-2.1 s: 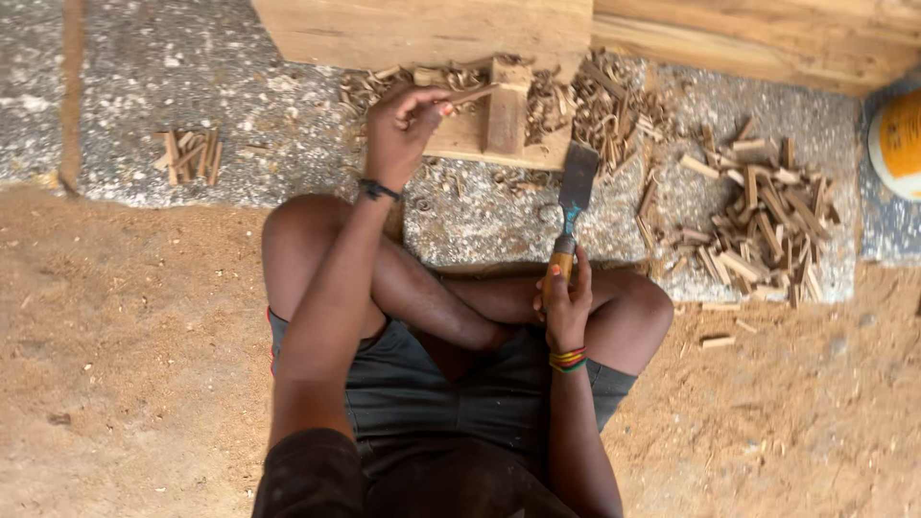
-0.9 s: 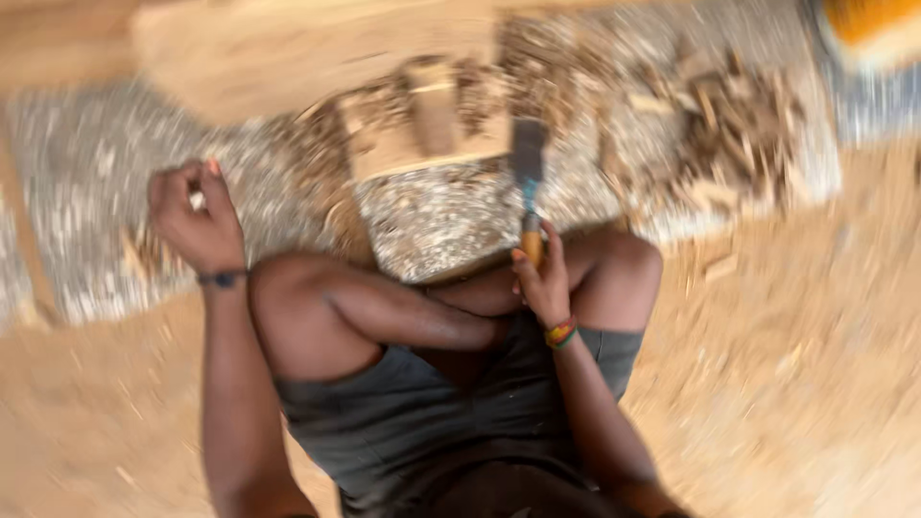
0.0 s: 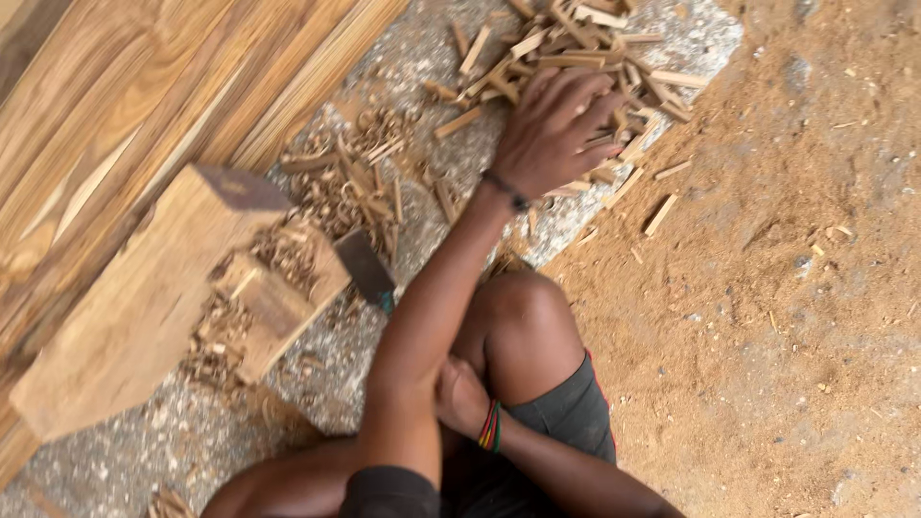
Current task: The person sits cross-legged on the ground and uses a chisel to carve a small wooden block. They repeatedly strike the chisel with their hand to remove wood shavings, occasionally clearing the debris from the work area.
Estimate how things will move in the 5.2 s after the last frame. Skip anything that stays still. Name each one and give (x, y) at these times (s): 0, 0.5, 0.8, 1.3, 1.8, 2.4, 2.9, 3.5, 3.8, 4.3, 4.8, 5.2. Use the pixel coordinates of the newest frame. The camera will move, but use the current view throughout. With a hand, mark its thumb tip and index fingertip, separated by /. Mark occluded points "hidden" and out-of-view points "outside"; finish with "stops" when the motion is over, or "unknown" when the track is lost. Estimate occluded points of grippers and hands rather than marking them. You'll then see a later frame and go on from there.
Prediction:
wide chisel with wooden handle: (386, 299) (395, 305) (389, 305) (375, 288) (378, 292) (388, 297) (378, 293) (360, 298) (347, 294) (350, 284) stops
small rectangular wooden stick: hidden hidden hidden hidden hidden hidden (472, 108) (210, 303) (185, 310) (178, 310) (202, 296) (176, 308)
left hand: (619, 146)/(621, 88) (520, 177)/(512, 125) (518, 159)/(504, 119) (483, 126)/(469, 123) (473, 135)/(452, 112) (533, 149)/(528, 123) (482, 155)/(483, 138) (251, 298)/(252, 287) (246, 282)/(246, 272) (265, 285)/(213, 269) (277, 281)/(242, 263) (295, 280)/(211, 245)
right hand: (420, 384)/(412, 346) (418, 387)/(420, 336) (412, 388)/(416, 335) (403, 380)/(410, 326) (410, 386)/(417, 328) (411, 391)/(418, 352) (403, 375)/(411, 312) (375, 368)/(386, 309) (369, 363)/(375, 303) (376, 357)/(384, 295) (378, 352)/(381, 292) (379, 335)/(387, 289)

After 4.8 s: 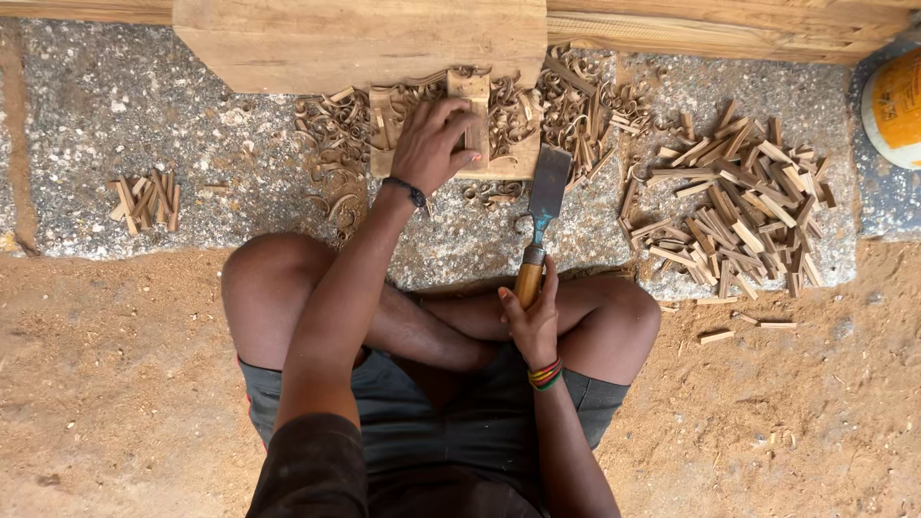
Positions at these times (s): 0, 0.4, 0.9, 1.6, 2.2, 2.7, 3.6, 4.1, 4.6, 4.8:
wide chisel with wooden handle: (540, 227) (557, 232) (507, 232) (505, 234) (507, 231) (505, 230) (494, 201) (495, 185) (525, 222) (521, 235)
left hand: (475, 159)/(472, 119) (514, 184)/(513, 100) (561, 268)/(561, 229) (563, 260)/(560, 230) (562, 258)/(552, 232) (566, 252)/(544, 232) (548, 228)/(513, 208) (555, 204)/(542, 177) (588, 235)/(560, 228) (580, 242)/(555, 238)
right hand: (508, 293)/(552, 257) (543, 291)/(568, 264) (524, 294)/(529, 266) (524, 293)/(527, 266) (521, 293)/(529, 265) (511, 296)/(523, 266) (496, 250)/(505, 221) (500, 242)/(509, 213) (539, 281)/(543, 254) (536, 291)/(540, 260)

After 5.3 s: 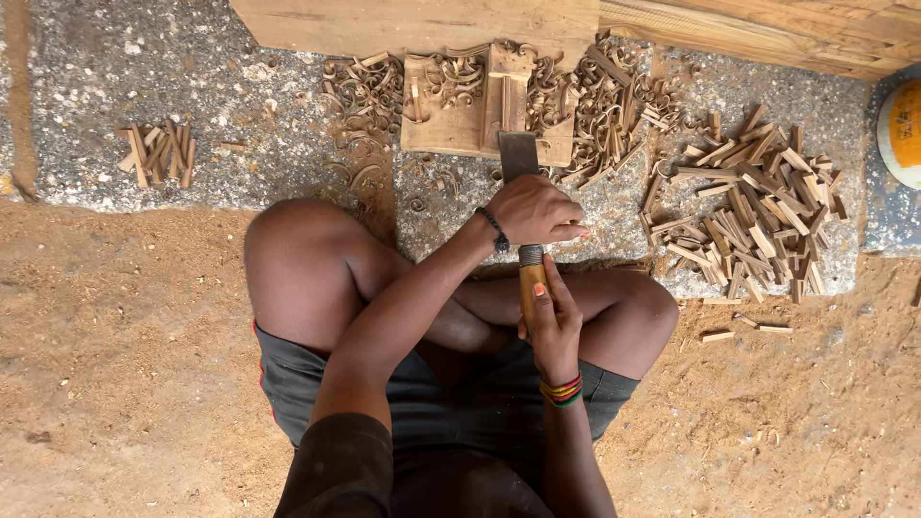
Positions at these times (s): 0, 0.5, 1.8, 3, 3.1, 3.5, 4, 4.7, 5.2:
wide chisel with wooden handle: (527, 223) (531, 225) (527, 214) (518, 176) (521, 174) (512, 170) (568, 224) (560, 223) (536, 226)
left hand: (586, 232)/(566, 224) (591, 236)/(563, 229) (581, 216)/(544, 221) (573, 181)/(535, 187) (576, 182)/(536, 185) (565, 178)/(548, 170) (507, 141)/(502, 111) (514, 139)/(517, 92) (596, 251)/(615, 195)
right hand: (538, 287)/(545, 256) (545, 287)/(549, 258) (534, 275)/(541, 246) (521, 235)/(533, 209) (517, 226)/(532, 199) (516, 229)/(525, 199) (564, 279)/(572, 255) (561, 282)/(570, 256) (546, 292)/(552, 263)

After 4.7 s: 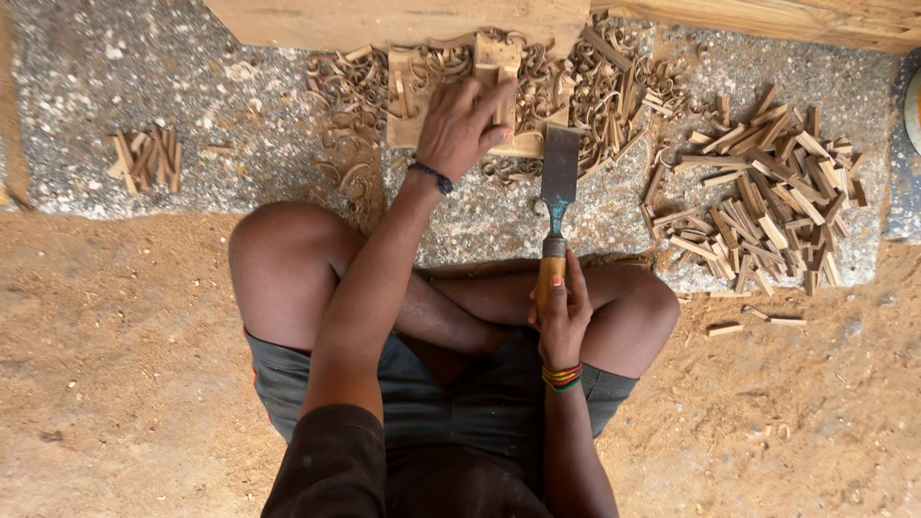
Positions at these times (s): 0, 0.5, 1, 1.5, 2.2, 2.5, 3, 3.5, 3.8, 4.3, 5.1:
wide chisel with wooden handle: (555, 216) (530, 220) (525, 217) (523, 212) (515, 159) (521, 171) (540, 225) (531, 216) (532, 215) (531, 213) (521, 201)
left hand: (508, 129)/(510, 79) (592, 245)/(611, 186) (588, 242)/(567, 219) (585, 235)/(545, 226) (575, 175)/(536, 170) (587, 192)/(553, 181) (601, 233)/(577, 228) (593, 223)/(565, 218) (595, 224)/(568, 219) (594, 211)/(556, 214) (579, 208)/(550, 208)
right hand: (557, 277)/(566, 249) (541, 288)/(548, 257) (538, 283)/(546, 253) (530, 281)/(539, 251) (515, 223)/(525, 193) (531, 236)/(535, 206) (555, 287)/(558, 256) (547, 280)/(552, 249) (549, 282)/(552, 250) (548, 275)/(554, 244) (523, 268)/(537, 239)

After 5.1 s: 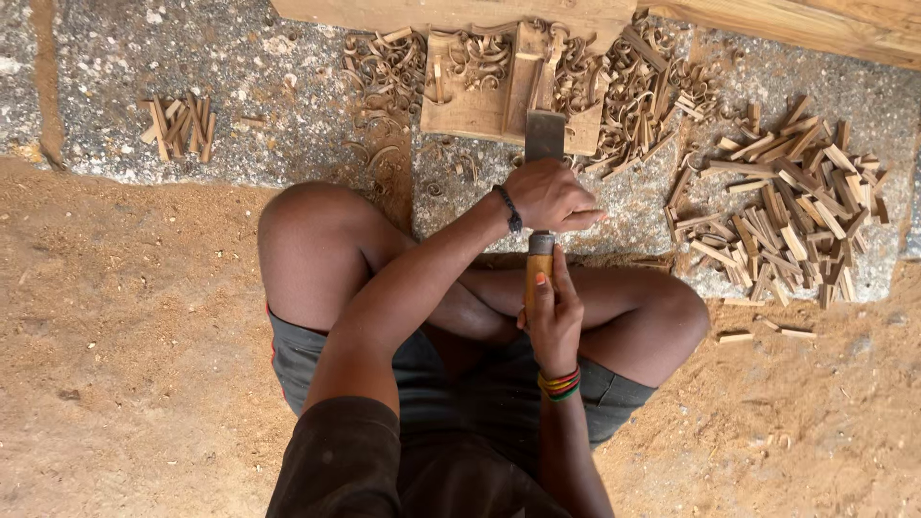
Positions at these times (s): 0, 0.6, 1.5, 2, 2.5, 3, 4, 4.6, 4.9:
wide chisel with wooden handle: (543, 207) (542, 188) (561, 185) (580, 233) (578, 229) (578, 229) (551, 217) (546, 203) (543, 176)
left hand: (600, 219)/(570, 217) (598, 205)/(566, 202) (588, 206)/(581, 193) (532, 133)/(527, 100) (534, 125)/(532, 103) (584, 172)/(592, 88) (611, 244)/(577, 217) (602, 238)/(560, 217) (605, 213)/(564, 194)
right hand: (541, 276)/(556, 247) (538, 259)/(553, 230) (562, 255)/(567, 224) (579, 294)/(588, 268) (578, 289)/(585, 263) (578, 294)/(589, 266) (566, 283)/(569, 253) (544, 267)/(556, 241) (542, 240)/(554, 212)

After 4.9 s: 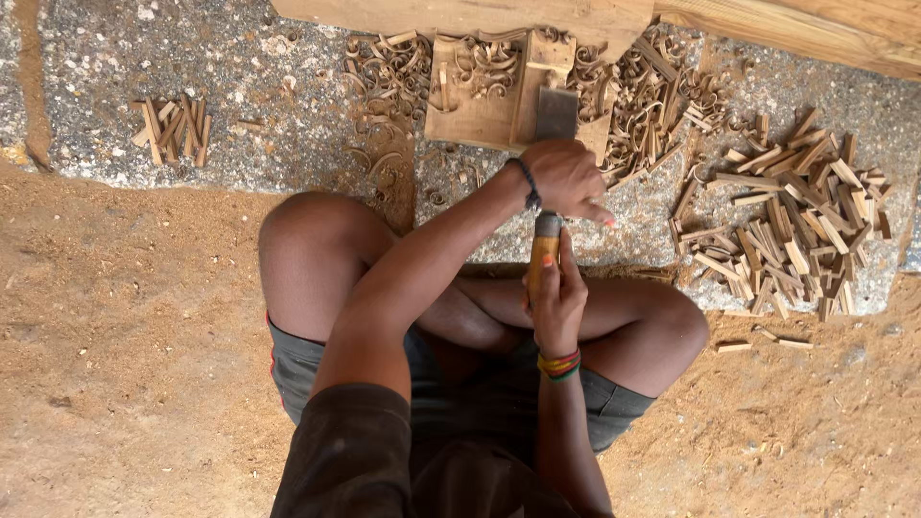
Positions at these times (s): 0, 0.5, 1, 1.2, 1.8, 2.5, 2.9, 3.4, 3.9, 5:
wide chisel with wooden handle: (551, 189) (559, 185) (574, 240) (568, 240) (570, 233) (568, 234) (569, 230) (560, 229) (564, 228) (552, 211)
left hand: (612, 226)/(570, 205) (625, 208)/(592, 191) (637, 260)/(596, 248) (627, 258)/(588, 251) (629, 252)/(595, 244) (627, 251)/(588, 244) (629, 246)/(588, 239) (620, 249)/(576, 240) (623, 242)/(594, 240) (607, 228)/(572, 224)
right hand: (551, 256)/(562, 226) (568, 254)/(575, 224) (589, 313)/(592, 278) (584, 311)/(586, 278) (586, 305)/(588, 273) (586, 304)/(589, 272) (588, 298)/(590, 269) (567, 306)/(579, 272) (568, 300)/(578, 267) (555, 279)/(567, 249)

